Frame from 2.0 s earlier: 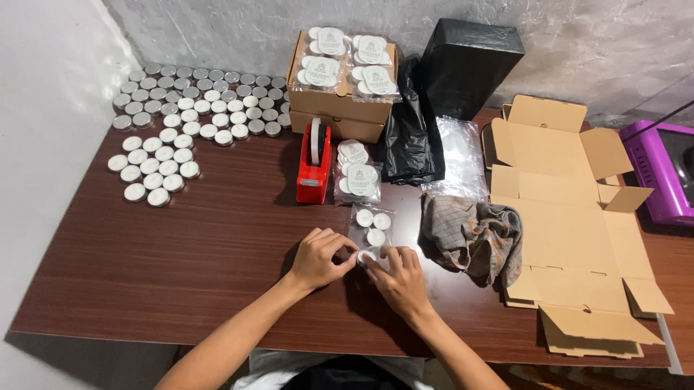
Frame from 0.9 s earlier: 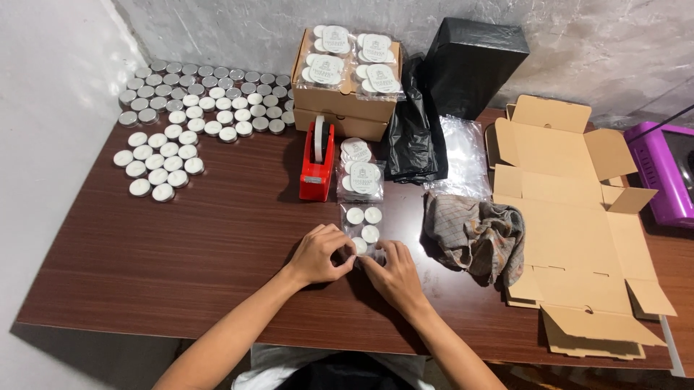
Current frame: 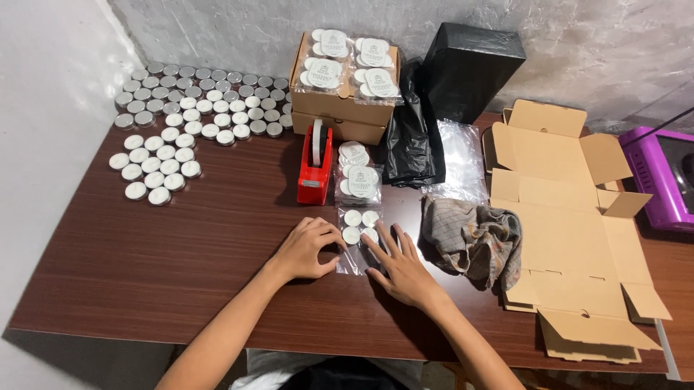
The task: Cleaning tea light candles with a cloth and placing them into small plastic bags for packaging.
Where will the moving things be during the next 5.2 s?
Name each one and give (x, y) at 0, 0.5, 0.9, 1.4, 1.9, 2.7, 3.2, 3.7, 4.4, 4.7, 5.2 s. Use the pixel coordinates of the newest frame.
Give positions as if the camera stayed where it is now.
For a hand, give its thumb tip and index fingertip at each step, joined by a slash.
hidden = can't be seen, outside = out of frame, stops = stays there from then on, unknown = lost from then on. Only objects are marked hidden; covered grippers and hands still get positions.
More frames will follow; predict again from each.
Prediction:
white printed label card: hidden hidden hidden (352, 153) (352, 142) (362, 160) (372, 276) (363, 262) (361, 234) (358, 238) (359, 230)
left hand: (338, 261)/(341, 248) (341, 261)/(345, 248) (340, 268)/(343, 250) (340, 266)/(342, 250) (347, 272)/(347, 259) (346, 276)/(342, 267) (350, 265)/(345, 260) (350, 255)/(344, 254) (349, 258)/(348, 259) stops
right hand: (367, 270)/(363, 236) (379, 164)/(379, 158) (369, 151)/(377, 149) (356, 156)/(367, 154) (363, 143)/(368, 137) (371, 163)/(368, 141) (382, 285)/(377, 276) (366, 275)/(370, 274) (364, 254)/(360, 249) (365, 258)/(363, 258) (361, 251)/(366, 257)

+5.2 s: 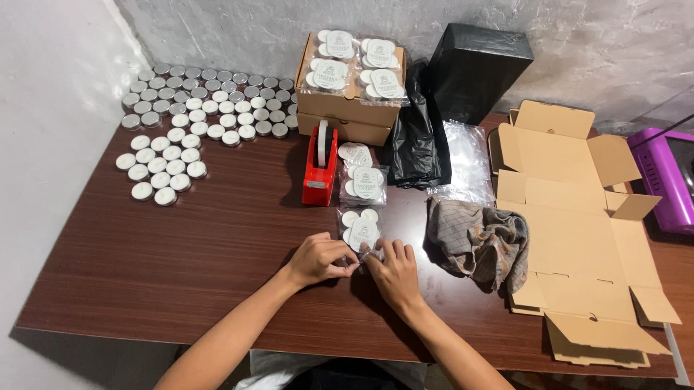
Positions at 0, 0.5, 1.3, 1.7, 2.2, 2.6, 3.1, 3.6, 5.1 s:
clear plastic bag of tea lights: (360, 238) (361, 238) (359, 238) (358, 240) (361, 239) (352, 260) (353, 253) (354, 255) (361, 263)
left hand: (355, 261)/(352, 262) (354, 260)/(352, 260) (354, 261)/(351, 261) (334, 263)/(342, 251) (340, 243)/(340, 246) (339, 230)/(340, 224) (337, 225)/(338, 218) (341, 240)/(338, 218) (344, 249)/(345, 244)
right hand: (367, 254)/(371, 261) (373, 254)/(370, 242) (372, 256)/(358, 238) (387, 257)/(381, 247) (380, 256)/(380, 256) (382, 237)/(382, 234) (378, 225)/(378, 223) (374, 238)/(379, 219) (374, 262)/(372, 250)

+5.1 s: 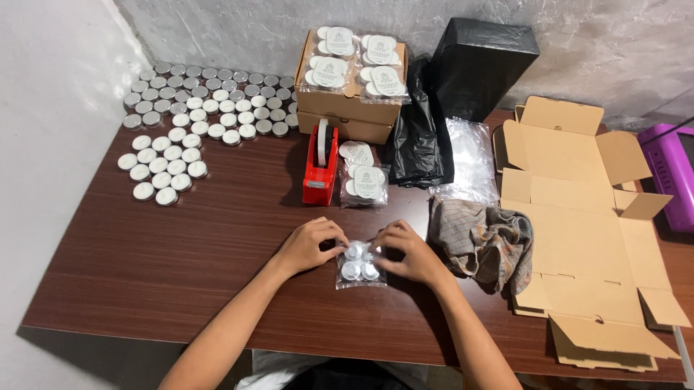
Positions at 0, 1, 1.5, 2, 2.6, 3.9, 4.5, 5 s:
clear plastic bag of tea lights: (361, 263) (362, 240) stops
left hand: (343, 250)/(344, 245) (346, 246)/(346, 238) (310, 178)/(309, 180) (323, 175)/(319, 182) (324, 197)/(324, 198) (338, 233)/(340, 198) (363, 250)/(358, 212) (363, 247)/(351, 215)
right hand: (374, 263)/(372, 251) (367, 256)/(366, 236) (366, 257)/(366, 238) (368, 257)/(367, 237) (368, 255)/(367, 235) (369, 259)/(377, 224) (369, 258)/(370, 233) (372, 261)/(369, 240)

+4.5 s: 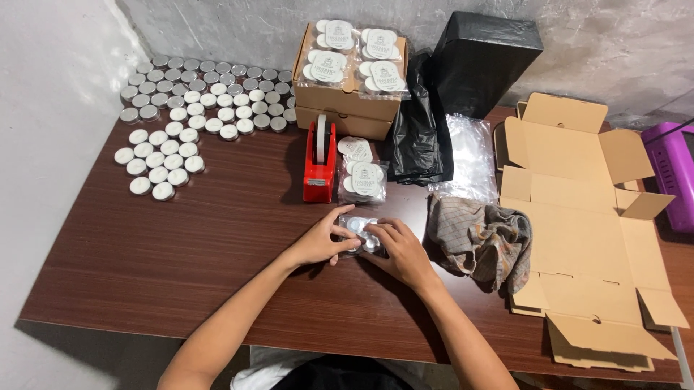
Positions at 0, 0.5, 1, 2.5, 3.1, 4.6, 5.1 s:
left hand: (358, 246)/(353, 207) (357, 243)/(346, 210) (347, 250)/(351, 236) (344, 239)/(347, 232) (342, 255)/(348, 222) (349, 240)/(352, 212) (237, 166)/(229, 152)
right hand: (364, 254)/(365, 228) (367, 256)/(364, 235) (365, 253)/(362, 240) (369, 245)/(372, 235) (373, 253)/(371, 221) (369, 247)/(363, 232) (378, 234)/(375, 227)

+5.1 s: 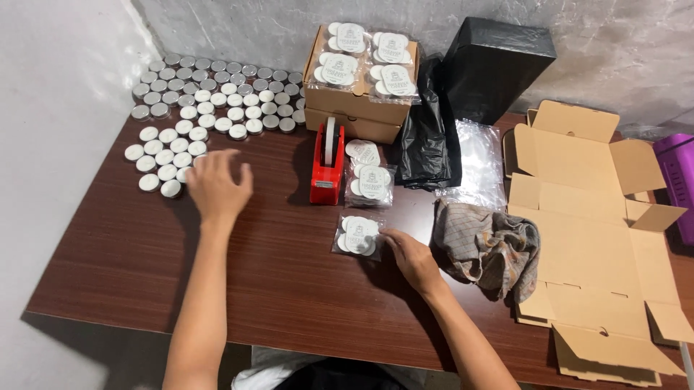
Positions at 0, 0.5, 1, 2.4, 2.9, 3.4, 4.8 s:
clear plastic bag of tea lights: (359, 236) (359, 229) (364, 227) (357, 219) stops
white tea light candle: (215, 168) (225, 172) (240, 171) hidden (375, 224) (374, 228) (370, 218)
grey checked cloth: (487, 248) (487, 248) (487, 248) (424, 246) stops
left hand: (246, 166)/(238, 152) (231, 179)/(220, 173) (249, 177)/(237, 166) (376, 232)/(375, 216) (378, 236)/(378, 218) (376, 242)/(375, 220) (378, 232)/(371, 205)
right hand: (385, 239)/(382, 232) (374, 251)/(362, 233) (373, 245)/(374, 223) (383, 232)/(377, 212) (382, 242)/(370, 234) (385, 231)/(378, 218) (383, 227)/(375, 210)

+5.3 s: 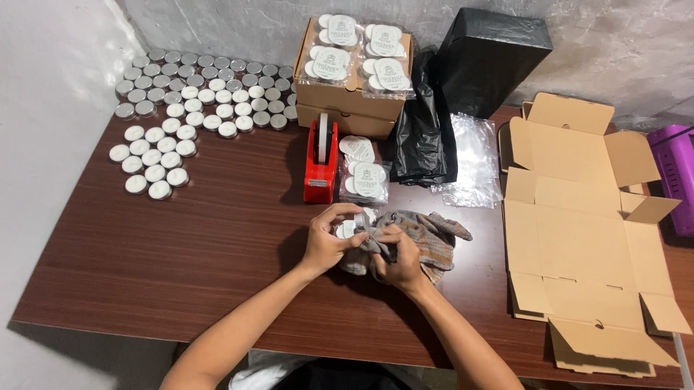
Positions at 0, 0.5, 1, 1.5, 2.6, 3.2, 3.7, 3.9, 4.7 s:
white tea light candle: (365, 219) (371, 229) (371, 227) (371, 233) (366, 227) (363, 221) (370, 230) (372, 233) (368, 227)
left hand: (371, 235)/(361, 211) (380, 241)/(375, 215) (373, 243)/(371, 215) (374, 244)/(371, 218) (373, 242)/(367, 215) (370, 236)/(361, 210) (373, 245)/(370, 220) stops
right hand: (372, 245)/(378, 240) (392, 225)/(390, 213) (382, 237)/(369, 230) (385, 233)/(371, 220) (383, 231)/(373, 217) (382, 235)/(376, 227) (387, 230)/(381, 223) (387, 225)/(381, 219) (381, 234)/(370, 220)

